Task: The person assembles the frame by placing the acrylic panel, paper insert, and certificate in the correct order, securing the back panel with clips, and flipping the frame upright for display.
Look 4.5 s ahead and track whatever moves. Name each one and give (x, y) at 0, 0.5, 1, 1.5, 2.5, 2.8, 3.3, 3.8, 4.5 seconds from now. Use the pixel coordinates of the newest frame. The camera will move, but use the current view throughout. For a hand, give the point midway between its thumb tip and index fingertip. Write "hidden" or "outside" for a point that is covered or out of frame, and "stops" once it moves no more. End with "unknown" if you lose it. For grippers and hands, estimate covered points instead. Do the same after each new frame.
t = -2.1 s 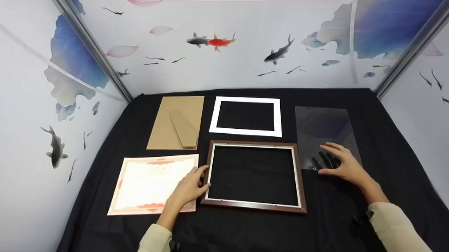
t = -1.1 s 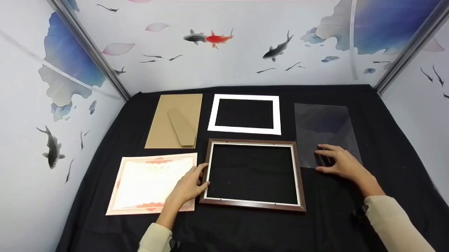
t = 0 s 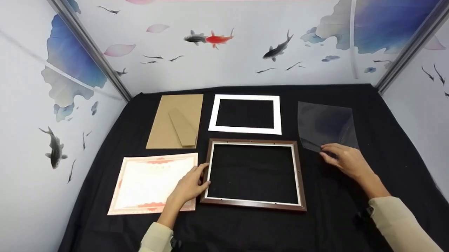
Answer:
clear acrylic panel: (328, 128) (331, 118) (342, 110) (352, 104) (356, 101) (359, 101) (368, 100) (351, 108) (343, 109)
right hand: (324, 153) (332, 136) (352, 113) (365, 109) (375, 105) (386, 101) (415, 96) (403, 104) (393, 101)

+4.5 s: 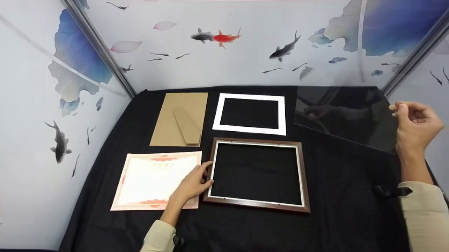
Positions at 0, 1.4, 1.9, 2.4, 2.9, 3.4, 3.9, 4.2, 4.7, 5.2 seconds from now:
clear acrylic panel: (350, 111) (307, 119) (292, 124) (275, 126) (263, 138) (259, 155) (258, 163) (258, 168) (257, 171) (258, 172)
left hand: (216, 171) (222, 151) (229, 140) (234, 139) (223, 146) (221, 158) (221, 166) (220, 167) (219, 169) (216, 168)
right hand: (402, 104) (353, 112) (338, 116) (322, 117) (309, 141) (304, 159) (305, 165) (305, 169) stops

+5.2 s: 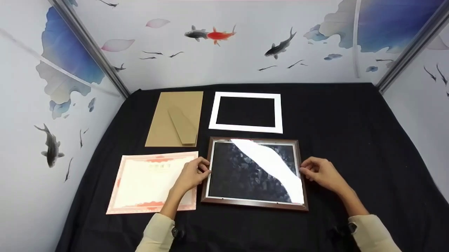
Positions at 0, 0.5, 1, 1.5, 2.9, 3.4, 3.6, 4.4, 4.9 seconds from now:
clear acrylic panel: (255, 171) (255, 171) (255, 166) (256, 164) (257, 163) (262, 159) (265, 157) (257, 164) (257, 165)
left hand: (213, 168) (213, 163) (213, 160) stops
right hand: (303, 170) (302, 169) (302, 164) (300, 152) (297, 140) (302, 147) (306, 147) (294, 153) (298, 158)

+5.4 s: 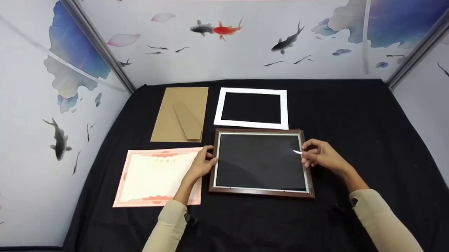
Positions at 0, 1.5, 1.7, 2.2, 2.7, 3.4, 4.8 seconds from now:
right hand: (304, 153) (305, 152) (304, 154) (304, 159) (304, 154) (305, 153) (283, 127)

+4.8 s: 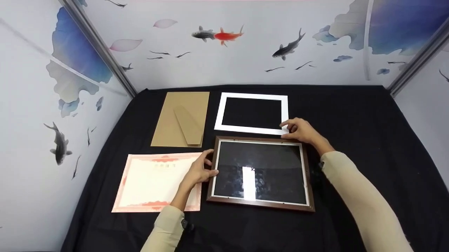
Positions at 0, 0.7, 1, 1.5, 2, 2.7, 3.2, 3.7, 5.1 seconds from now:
brown wooden picture frame: (260, 173) (260, 173) (260, 173) (263, 168) (264, 161) (263, 160) (263, 156) stops
white paper mat insert: (253, 113) (257, 109) (271, 103) (280, 114) (273, 137) (274, 141) (271, 155) (261, 155) (261, 155)
left hand: (219, 162) (219, 162) (219, 162) (221, 158) (222, 153) (221, 154) (220, 153) (220, 154) (222, 160)
right hand: (284, 133) (286, 129) (303, 129) (318, 144) (313, 164) (313, 171) (312, 180) (299, 180) (308, 163)

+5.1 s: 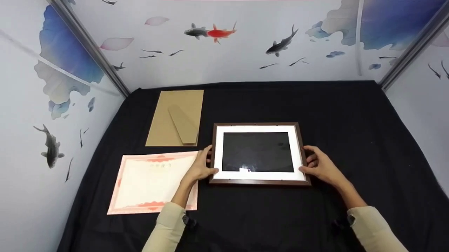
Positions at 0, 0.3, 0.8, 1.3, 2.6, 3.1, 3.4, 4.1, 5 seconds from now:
cardboard back panel with stand: (177, 118) (177, 118) (177, 118) (177, 118) (176, 118) (175, 110) (166, 78) (172, 58) (192, 76)
left hand: (219, 158) (218, 157) (191, 144) (186, 144) (189, 140) (187, 136) (181, 126) (183, 119) (189, 132)
right hand: (304, 159) (305, 159) (305, 160) (304, 159) (305, 160) (306, 160) (305, 160) (304, 160) (315, 147)

